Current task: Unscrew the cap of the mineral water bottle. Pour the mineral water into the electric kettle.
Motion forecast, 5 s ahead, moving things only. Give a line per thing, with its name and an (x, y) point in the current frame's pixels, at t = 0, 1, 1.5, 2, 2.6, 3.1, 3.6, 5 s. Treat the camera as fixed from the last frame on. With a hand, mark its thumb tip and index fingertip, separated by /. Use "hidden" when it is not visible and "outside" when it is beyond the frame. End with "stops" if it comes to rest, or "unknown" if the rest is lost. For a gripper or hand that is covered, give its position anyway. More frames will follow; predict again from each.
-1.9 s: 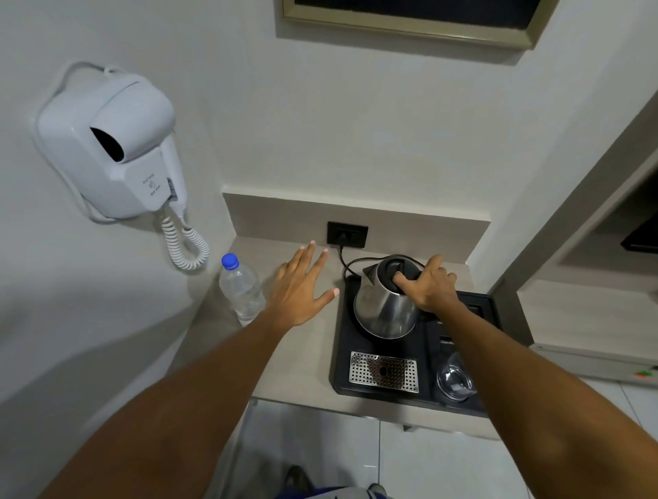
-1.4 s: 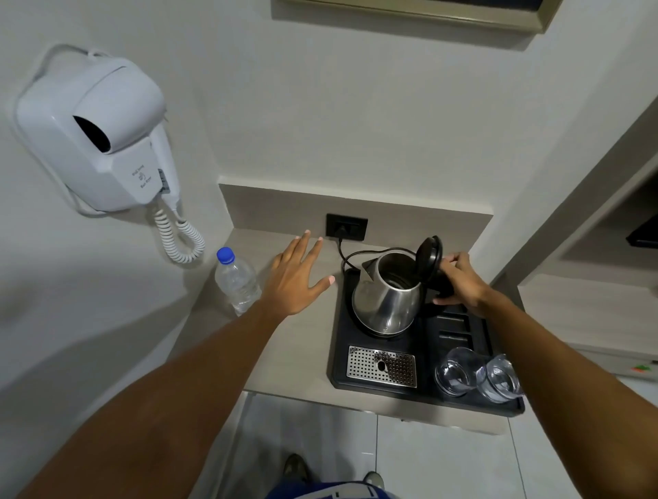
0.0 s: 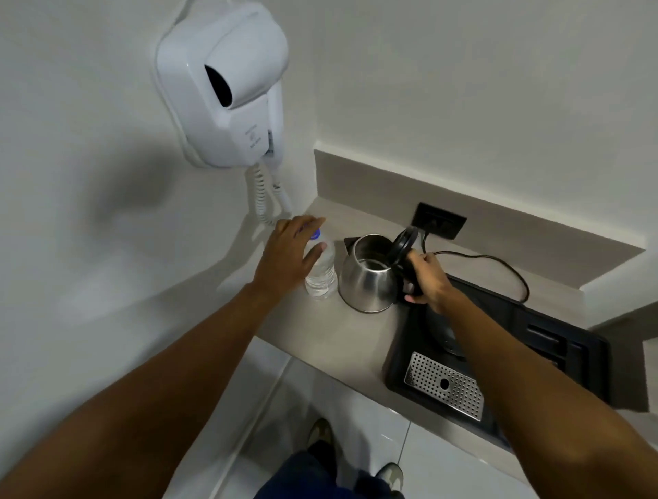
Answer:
clear plastic water bottle: (320, 268) (320, 268) (320, 268) (313, 257) (314, 256) (307, 274) (307, 282) (309, 281)
blue bottle cap: (315, 234) (316, 229) (334, 333) (329, 330) stops
left hand: (319, 242)/(317, 220) (313, 230)/(313, 219) (330, 334)/(338, 321) (336, 281)/(313, 251) (330, 274)/(316, 253) (324, 286)/(317, 264) (326, 294)/(311, 271) (327, 292)/(317, 268)

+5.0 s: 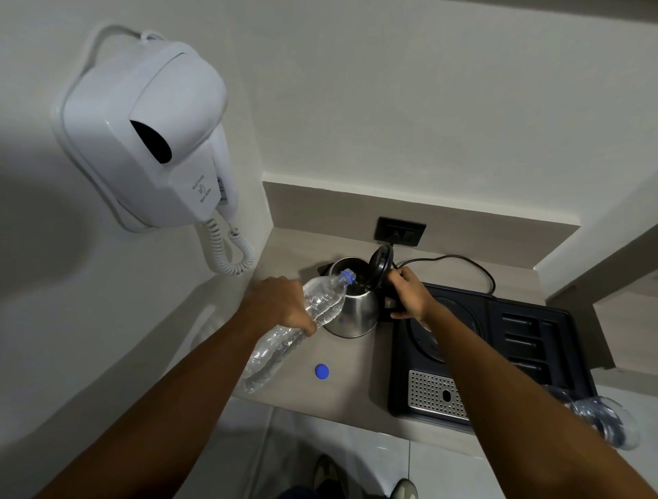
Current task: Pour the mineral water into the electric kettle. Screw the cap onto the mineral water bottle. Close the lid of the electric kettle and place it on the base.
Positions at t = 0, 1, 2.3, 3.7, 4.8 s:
stainless steel electric kettle: (355, 299) (349, 295) (348, 298) (347, 298) (371, 303)
clear plastic water bottle: (293, 329) (271, 310) (276, 315) stops
blue bottle cap: (322, 371) (322, 371) (260, 275) hidden (259, 283)
left hand: (314, 336)/(297, 310) (296, 328)/(261, 297) (255, 284)/(260, 270) (301, 287)/(296, 266) (361, 302)/(367, 288)
right hand: (384, 268)/(385, 280) (384, 269)/(386, 279) (384, 269)/(384, 278) (361, 267)/(378, 276) (378, 285)/(413, 267)

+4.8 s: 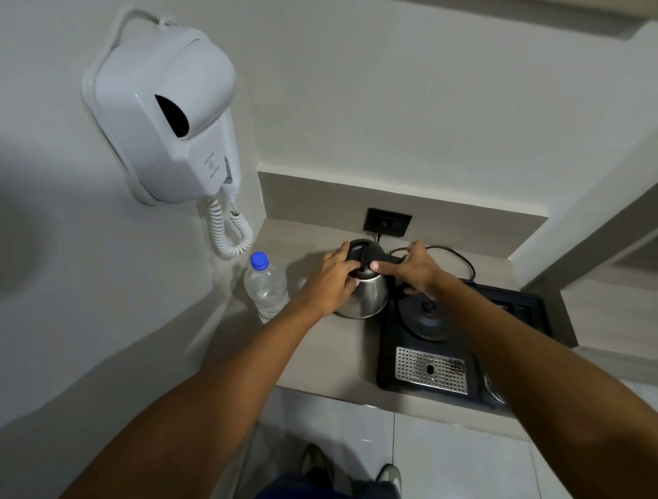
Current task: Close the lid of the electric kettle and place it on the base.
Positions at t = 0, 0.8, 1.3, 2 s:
stainless steel electric kettle: (363, 281) (451, 296) (458, 298) (460, 301)
left hand: (354, 280)/(360, 268) (458, 287)/(456, 274) (463, 291)/(457, 278) (464, 292)/(458, 277)
right hand: (370, 263)/(402, 249) (476, 274)/(497, 262) (499, 269)/(504, 272) (514, 276)/(501, 286)

